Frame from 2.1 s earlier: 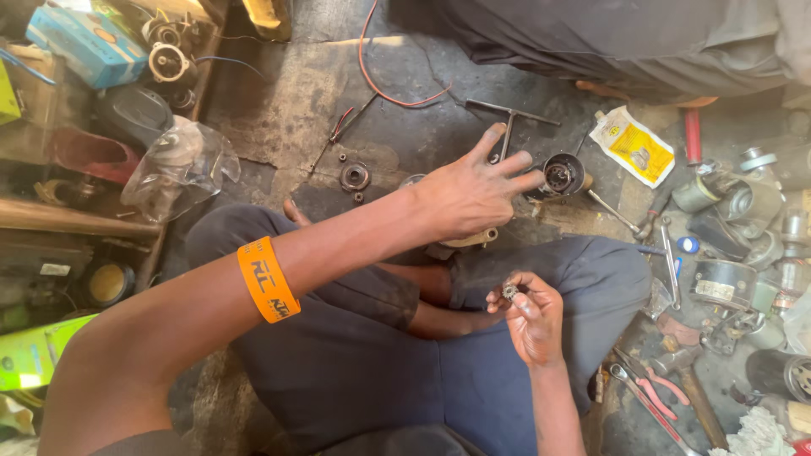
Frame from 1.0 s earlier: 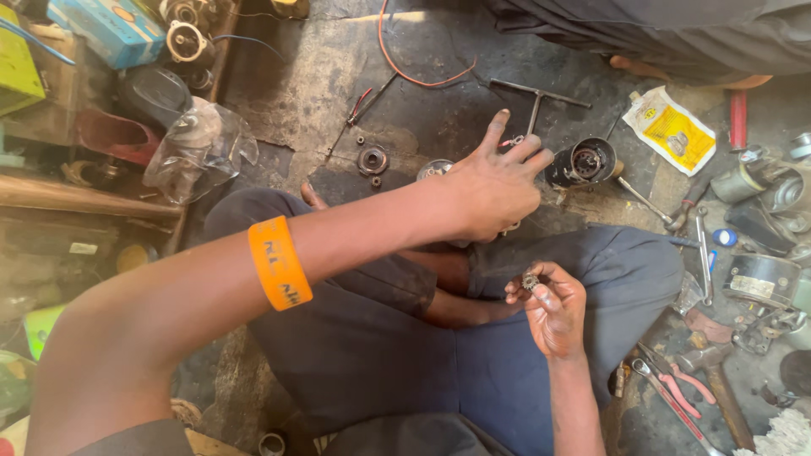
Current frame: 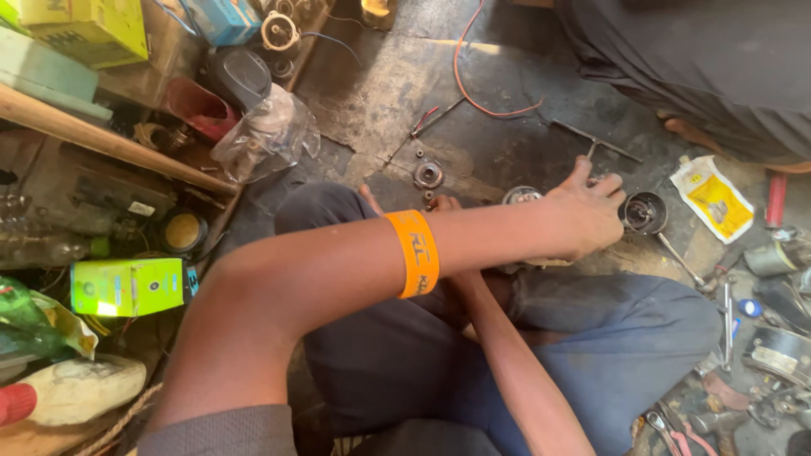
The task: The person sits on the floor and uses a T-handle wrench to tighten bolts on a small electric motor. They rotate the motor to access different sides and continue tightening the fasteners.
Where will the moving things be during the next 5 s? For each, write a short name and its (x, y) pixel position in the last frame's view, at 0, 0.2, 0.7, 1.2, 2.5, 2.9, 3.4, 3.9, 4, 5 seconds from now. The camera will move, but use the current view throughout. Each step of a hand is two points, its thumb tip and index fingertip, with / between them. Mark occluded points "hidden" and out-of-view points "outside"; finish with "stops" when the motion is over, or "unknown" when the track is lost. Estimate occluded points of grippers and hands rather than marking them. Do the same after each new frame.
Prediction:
starter motor with red wire: (537, 228) (536, 224) (537, 223) (538, 223) (548, 233) (548, 233) (544, 231) (549, 249) stops
left hand: (577, 241)/(589, 233) (579, 249)/(594, 239) (586, 255)/(594, 240) (573, 254)/(590, 236) (519, 159)/(528, 128) (539, 262)/(564, 165) (542, 261)/(562, 178) (536, 270)/(554, 167) (537, 260)/(544, 162) outside
right hand: (421, 230)/(426, 220) (423, 260)/(425, 241) (601, 267)/(604, 257) (586, 268)/(589, 258) (479, 309)/(481, 290) (611, 303)/(636, 264) (671, 305)/(714, 269) outside outside outside

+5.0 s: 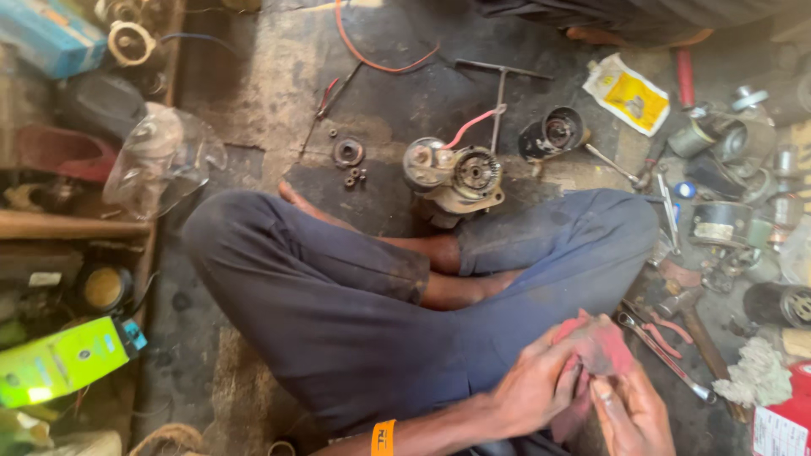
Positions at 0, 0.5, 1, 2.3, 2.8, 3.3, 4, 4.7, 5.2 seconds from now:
starter motor with red wire: (454, 175) (454, 175) (455, 173) (441, 168) (459, 147) (451, 143) (447, 143) (448, 144) (444, 156)
T-handle socket wrench: (498, 108) (498, 108) (494, 92) outside (624, 238) (525, 252) (499, 244) (495, 250) (484, 262)
red cloth rag: (590, 357) (622, 374) hidden hidden hidden hidden hidden hidden hidden
left hand: (582, 361)/(586, 345) (504, 357)/(516, 341) (428, 208)/(460, 159) (456, 139)/(437, 131) (489, 108)/(461, 80) (457, 80)/(432, 74) (440, 78)/(434, 77) (433, 86)/(427, 81) (409, 100)/(405, 82)
right hand: (602, 393)/(608, 350) (601, 364)/(594, 354) (504, 91)/(512, 63) outside (674, 337)/(655, 301) (570, 335)/(548, 309) (529, 329)/(505, 302) (524, 318)/(509, 289) (507, 334)/(498, 303)

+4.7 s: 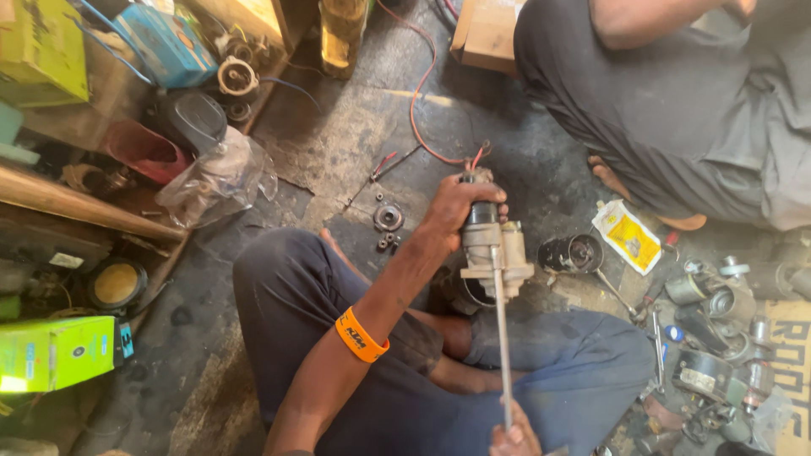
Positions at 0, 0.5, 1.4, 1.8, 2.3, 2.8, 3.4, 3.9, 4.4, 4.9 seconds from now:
starter motor with red wire: (489, 241) (484, 250) (477, 254) (506, 252) (507, 237) (513, 246) (517, 250) (513, 249) (505, 246) (502, 248)
T-handle socket wrench: (503, 348) (489, 357) (480, 347) (514, 357) (487, 344) (504, 358) (530, 366) (558, 372) (575, 365) (556, 361)
left hand: (501, 194)/(495, 189) (477, 200)/(476, 183) (490, 200)/(481, 197) (554, 205)/(509, 185) (529, 237)/(516, 230) (542, 239)/(529, 229) (550, 244)/(527, 242) (543, 240)/(530, 237) (528, 230)/(518, 231) (521, 232)/(513, 234)
right hand: (518, 426)/(507, 391) (497, 438)/(492, 402) (499, 436)/(482, 405) (529, 444)/(516, 417) (495, 433)/(492, 443) (521, 435)/(511, 446) outside/(534, 393) (566, 444)/(531, 397) (589, 433)/(573, 401) (583, 427)/(552, 393)

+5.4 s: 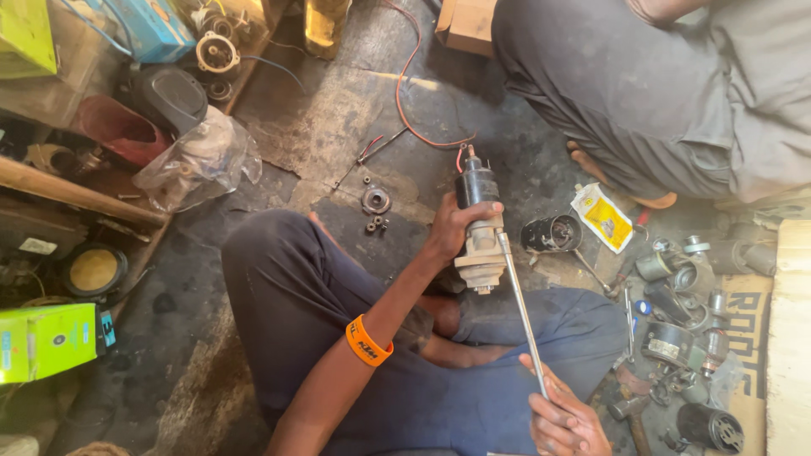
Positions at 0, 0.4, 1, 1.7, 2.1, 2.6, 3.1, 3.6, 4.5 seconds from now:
starter motor with red wire: (479, 225) (486, 227) (498, 231) (504, 229) (491, 224) (498, 227) stops
T-handle socket wrench: (527, 329) (523, 331) (560, 336) (562, 315) (551, 318) (584, 331) (550, 329) (577, 332) (573, 335)
left hand: (497, 208)/(494, 208) (505, 209)/(497, 211) (526, 223)/(506, 223) (535, 221)/(505, 215) (519, 218)/(496, 222) (524, 215)/(503, 220) (520, 219)/(505, 225) (527, 220)/(509, 226) (527, 222)/(508, 225)
right hand: (556, 388)/(528, 359) (532, 382)/(513, 352) (574, 372)/(567, 356) (560, 341)/(563, 322) (584, 373)/(586, 372) (672, 414)/(640, 399) (578, 386)/(561, 382) (600, 363)/(582, 355) (583, 345)/(567, 351)

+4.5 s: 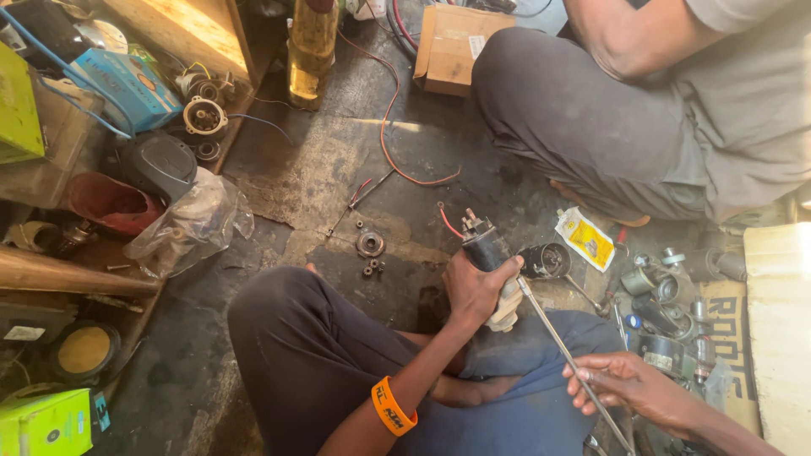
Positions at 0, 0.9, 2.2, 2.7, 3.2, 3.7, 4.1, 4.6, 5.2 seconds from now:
T-handle socket wrench: (570, 362) (555, 358) (569, 370) (573, 370) (572, 373) (574, 370) outside outside outside
left hand: (519, 261)/(499, 263) (509, 265)/(497, 267) (515, 269)/(499, 273) (517, 270)/(500, 272) (515, 270)/(498, 272) (513, 269)/(495, 272) (511, 267)/(495, 268) (503, 265)/(486, 268) (500, 263)/(485, 265)
right hand: (581, 372)/(566, 379) (573, 383)/(554, 375) (574, 377)/(556, 372) (566, 377)/(555, 376) (561, 378)/(566, 375) (566, 354)/(552, 368) outside (521, 293)/(515, 283) (506, 284)/(504, 288)

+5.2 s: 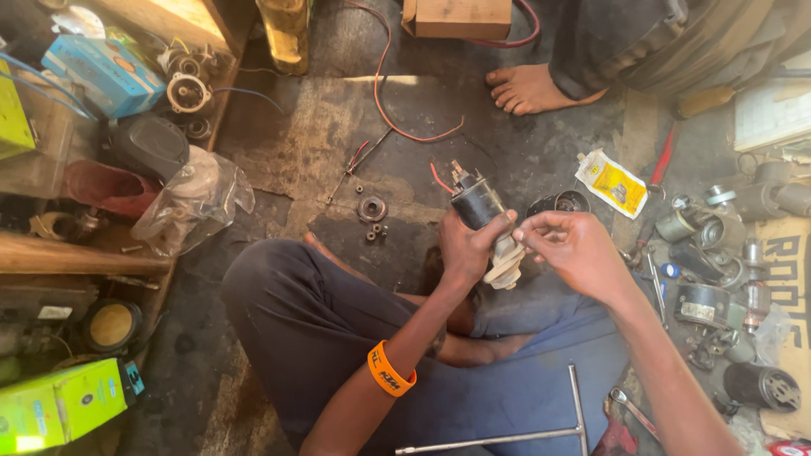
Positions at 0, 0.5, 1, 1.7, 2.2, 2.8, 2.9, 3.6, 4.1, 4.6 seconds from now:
starter motor with red wire: (488, 228) (484, 221) (484, 221) (488, 222) (493, 222) (487, 221) (481, 220) (477, 220) stops
T-handle socket wrench: (501, 440) (501, 440) (501, 440) (501, 440) (501, 440) (501, 440) (501, 440) (564, 372) (672, 352) (606, 331)
left hand: (510, 212)/(496, 216) (508, 206)/(495, 212) (508, 209)/(493, 215) (512, 204)/(499, 212) (517, 206)/(503, 211) (510, 205)/(497, 212) (507, 204)/(492, 212) (501, 203)/(486, 210) (497, 205)/(485, 210) (490, 204)/(478, 209)
right hand: (519, 234)/(519, 239) (520, 246)/(522, 245) (522, 236)/(518, 236) (525, 225)/(523, 237) (530, 243)/(533, 230) (603, 319)/(633, 301) (606, 326)/(623, 319) (525, 374)/(528, 369) (567, 388)/(567, 379) (623, 382)/(605, 360)

